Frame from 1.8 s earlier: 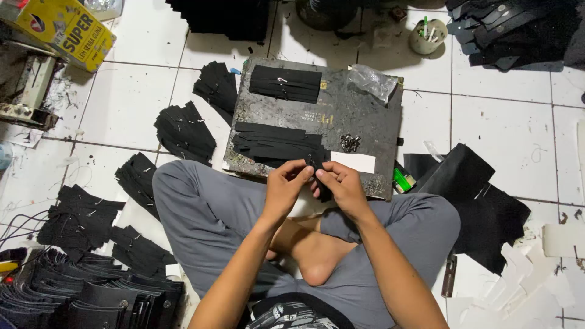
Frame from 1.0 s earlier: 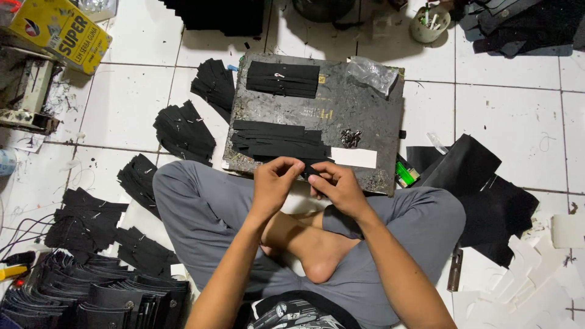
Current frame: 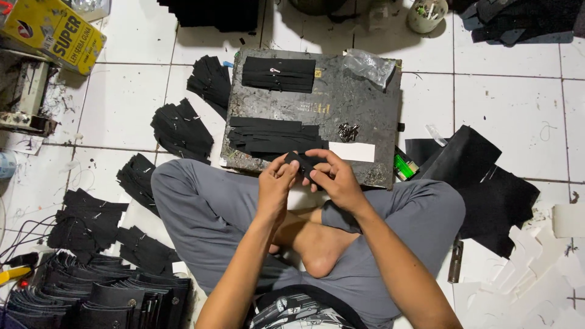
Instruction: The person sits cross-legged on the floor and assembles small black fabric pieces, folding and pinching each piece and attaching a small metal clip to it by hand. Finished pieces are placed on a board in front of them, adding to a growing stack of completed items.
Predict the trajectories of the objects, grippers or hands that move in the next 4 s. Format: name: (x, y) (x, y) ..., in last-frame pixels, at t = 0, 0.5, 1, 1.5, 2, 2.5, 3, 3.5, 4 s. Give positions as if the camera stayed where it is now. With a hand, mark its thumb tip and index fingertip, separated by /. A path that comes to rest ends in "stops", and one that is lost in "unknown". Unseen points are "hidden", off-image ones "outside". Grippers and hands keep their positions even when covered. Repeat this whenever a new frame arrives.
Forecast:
black fabric zipper strip: (304, 165) (298, 166) (302, 168) (301, 171) (294, 169) (282, 127) (281, 88) stops
left hand: (297, 163)/(293, 155) (285, 158)/(287, 163) (296, 169)/(296, 172) (287, 168)/(288, 176) (286, 168)/(288, 176) (259, 127)/(253, 134) (253, 93)/(243, 83) (255, 91)/(242, 77) (228, 100)/(226, 90)
right hand: (312, 173)/(307, 154) (307, 175)/(305, 172) (312, 177)/(308, 166) (309, 175)/(305, 175) (302, 176)/(299, 178) (316, 125)/(314, 113) (324, 95)/(325, 82) (317, 90)/(320, 74) (307, 154)/(308, 141)

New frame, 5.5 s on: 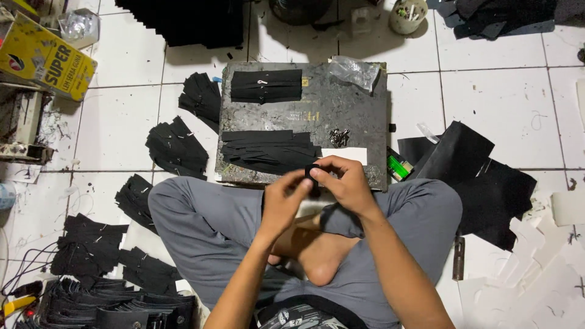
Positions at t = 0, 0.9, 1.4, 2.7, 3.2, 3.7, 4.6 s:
black fabric zipper strip: (312, 177) (300, 186) (304, 180) (294, 188) (308, 174) (319, 172) (315, 172)
small metal zipper slider: hidden hidden hidden (345, 128) (344, 136) (328, 149) (317, 155)
left hand: (309, 184)/(310, 177) (293, 177)/(297, 180) (298, 173)/(297, 171) (290, 178)/(292, 178) (302, 160)/(305, 158) (315, 159)/(317, 160) (313, 161)/(313, 161)
right hand: (313, 172)/(312, 168) (304, 176)/(301, 175) (306, 172)/(305, 164) (350, 132)/(345, 127) (353, 135)/(346, 131) (333, 148)/(332, 140) (322, 161)/(321, 154)

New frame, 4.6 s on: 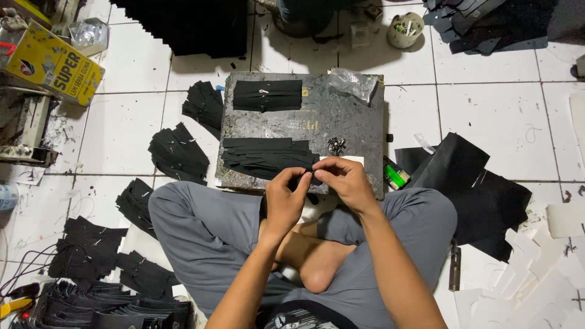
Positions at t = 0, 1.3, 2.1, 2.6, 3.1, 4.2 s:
right hand: (317, 175)/(316, 168) (310, 170)/(304, 169) (313, 172)/(310, 170) (309, 177)/(308, 175) stops

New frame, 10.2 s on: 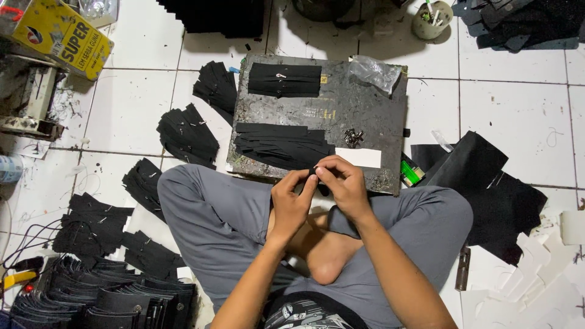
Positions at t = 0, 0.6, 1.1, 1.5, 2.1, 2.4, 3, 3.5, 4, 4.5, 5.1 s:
black fabric zipper strip: (318, 182) (318, 181) (316, 181) (317, 181) (316, 181) (316, 182) (314, 181) (311, 176) (311, 175) stops

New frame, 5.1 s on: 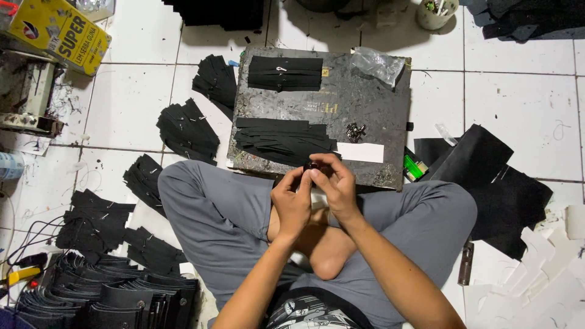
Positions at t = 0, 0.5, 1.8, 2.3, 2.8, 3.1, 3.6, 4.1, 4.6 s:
left hand: (307, 171)/(310, 170) (311, 171)/(314, 170) (313, 172)/(314, 169) (304, 169)/(307, 163) (292, 161)/(294, 162) (284, 160)/(286, 162) (295, 165)/(295, 164) (284, 160)/(285, 161) (305, 173)/(302, 168)
right hand: (311, 173)/(311, 160) (312, 169)/(310, 169) (317, 167)/(314, 167) (320, 164)/(318, 168) (309, 176)/(307, 179) (310, 177)/(309, 178) (310, 177)/(308, 174) (314, 177)/(310, 173) (308, 172)/(304, 169)

